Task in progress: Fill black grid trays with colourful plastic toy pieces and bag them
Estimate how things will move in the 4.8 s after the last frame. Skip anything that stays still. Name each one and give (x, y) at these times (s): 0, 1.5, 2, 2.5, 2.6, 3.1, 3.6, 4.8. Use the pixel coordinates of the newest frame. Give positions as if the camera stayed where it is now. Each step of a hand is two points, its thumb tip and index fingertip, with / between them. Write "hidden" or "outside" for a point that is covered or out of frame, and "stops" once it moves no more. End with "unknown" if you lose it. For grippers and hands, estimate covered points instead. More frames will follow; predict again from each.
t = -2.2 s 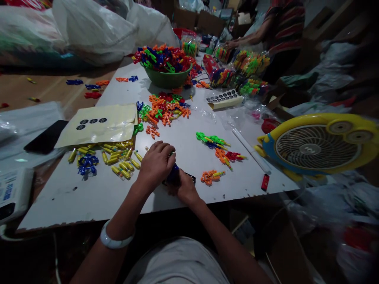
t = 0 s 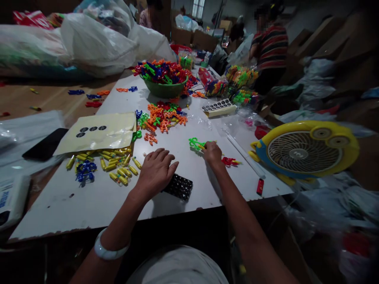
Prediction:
orange toy figure pen: hidden (205, 166) (189, 176) (172, 186) stops
red toy figure pen: (229, 162) (229, 162) (229, 162) (222, 162) (221, 162) (182, 173) hidden hidden
left hand: (178, 163)/(176, 159) (181, 165)/(179, 157) (185, 170)/(180, 159) (186, 165)/(178, 154) (184, 163)/(179, 156) (183, 163)/(181, 156) (185, 165)/(182, 161) (183, 163)/(184, 162)
right hand: (203, 148)/(203, 148) (192, 176)/(194, 172) unknown

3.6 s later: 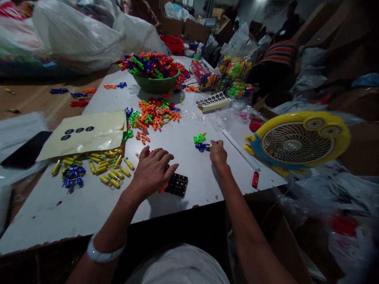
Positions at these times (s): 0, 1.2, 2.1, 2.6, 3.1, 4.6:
yellow sticker sheet: (86, 133) (86, 133) (86, 133) (86, 133) (86, 133) outside
green toy figure pen: (200, 139) hidden (171, 181) hidden hidden hidden
pile of yellow pen caps: (110, 168) (110, 168) (110, 168) (110, 168) (118, 159) (117, 161)
left hand: (177, 165)/(175, 161) (175, 164)/(176, 162) (174, 160)/(173, 159) (140, 199)/(143, 192) (105, 197)/(105, 191) (25, 174)/(16, 158)

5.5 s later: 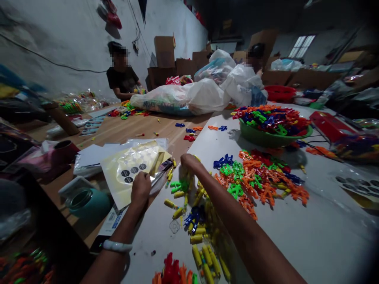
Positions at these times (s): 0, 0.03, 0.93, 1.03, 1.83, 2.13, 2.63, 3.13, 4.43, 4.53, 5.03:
pile of yellow pen caps: (200, 217) (200, 217) (203, 214) (203, 214) (212, 217) (222, 228) (224, 230) (244, 252) stops
pile of orange toy figures: (258, 180) (258, 180) (258, 180) (258, 180) (256, 184) (268, 219) (297, 243) stops
left hand: (147, 176)/(148, 178) (147, 176)/(149, 177) (169, 179)/(168, 178) (173, 179)/(171, 175) (196, 186)/(195, 176) (214, 198)/(213, 185) outside outside outside outside outside
right hand: (178, 161)/(181, 159) (180, 161)/(184, 159) (187, 162)/(185, 157) (185, 168)/(183, 162) (235, 167)/(237, 162) (251, 196)/(247, 181) (254, 236)/(242, 214) outside outside outside outside

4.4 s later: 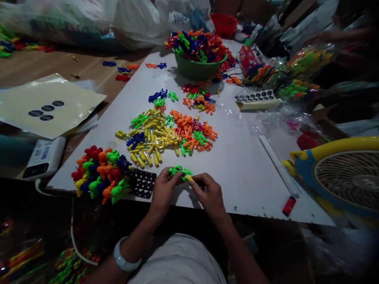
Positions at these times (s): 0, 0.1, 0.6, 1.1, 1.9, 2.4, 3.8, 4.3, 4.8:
green toy figure pen: (180, 172) (181, 172) (186, 171) (196, 168) (213, 165) stops
yellow toy figure pen: hidden hidden hidden hidden (173, 165) (171, 165) (217, 176) stops
yellow toy figure pen: hidden hidden hidden hidden hidden hidden hidden (175, 156) (177, 164)
left hand: (183, 172)/(180, 172) (184, 172)/(181, 172) (187, 169)/(186, 170) (173, 141)/(177, 135) (176, 164)/(175, 165) (174, 164)/(173, 163) (161, 149)/(165, 146) (178, 160)/(178, 160) (176, 171)/(177, 173)
right hand: (191, 182)/(192, 182) (192, 181)/(193, 182) (197, 178)/(199, 178) (195, 150)/(188, 146) (173, 155)/(168, 153) (184, 170)/(184, 168) (174, 151)/(173, 152) (184, 159)/(182, 156) (183, 168)/(182, 168)

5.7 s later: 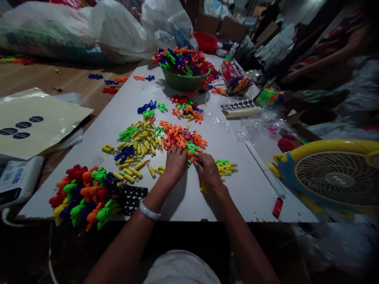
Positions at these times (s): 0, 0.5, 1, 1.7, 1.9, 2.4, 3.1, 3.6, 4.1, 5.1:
orange toy figure pen: hidden (142, 151) (154, 166) (153, 170) (160, 172) (165, 171) (197, 174) stops
green toy figure pen: (182, 161) (182, 161) (182, 161) (182, 161) (182, 161) (182, 161) (181, 162) (174, 171) (182, 179) (208, 175)
left hand: (185, 159)/(188, 154) (145, 151)/(145, 151) (157, 164)/(153, 165) (156, 166)/(153, 166) (163, 169)/(158, 169) (167, 171)/(164, 171) (181, 168)/(181, 170) (177, 177)/(179, 176) (182, 185)/(182, 188) (165, 165)/(159, 161)
right hand: (200, 161)/(195, 157) (161, 171)/(162, 166) (177, 167)/(176, 166) (176, 173)/(179, 171) (174, 174)/(177, 174) (180, 170)/(182, 175) (197, 166)/(196, 163) (186, 173)/(184, 169) (187, 169)/(189, 175) (171, 168)/(165, 159)

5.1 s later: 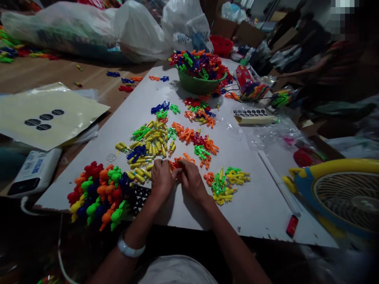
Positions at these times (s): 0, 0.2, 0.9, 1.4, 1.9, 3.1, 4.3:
orange toy figure pen: (174, 166) (172, 164) (165, 170) (170, 170) (176, 176) hidden hidden
orange toy figure pen: hidden hidden (188, 158) (188, 158) (188, 158) (188, 156) (221, 179)
left hand: (176, 167)/(170, 163) (176, 165)/(171, 163) (175, 171)/(172, 167) (175, 174)/(175, 175) (174, 181)/(174, 182) (190, 157)/(181, 155) (183, 170)/(185, 166)
right hand: (183, 171)/(177, 162) (186, 165)/(179, 159) (185, 165)/(181, 162) (186, 177)/(179, 174) (184, 174)/(181, 175) (188, 140)/(190, 141) (229, 169)/(221, 168)

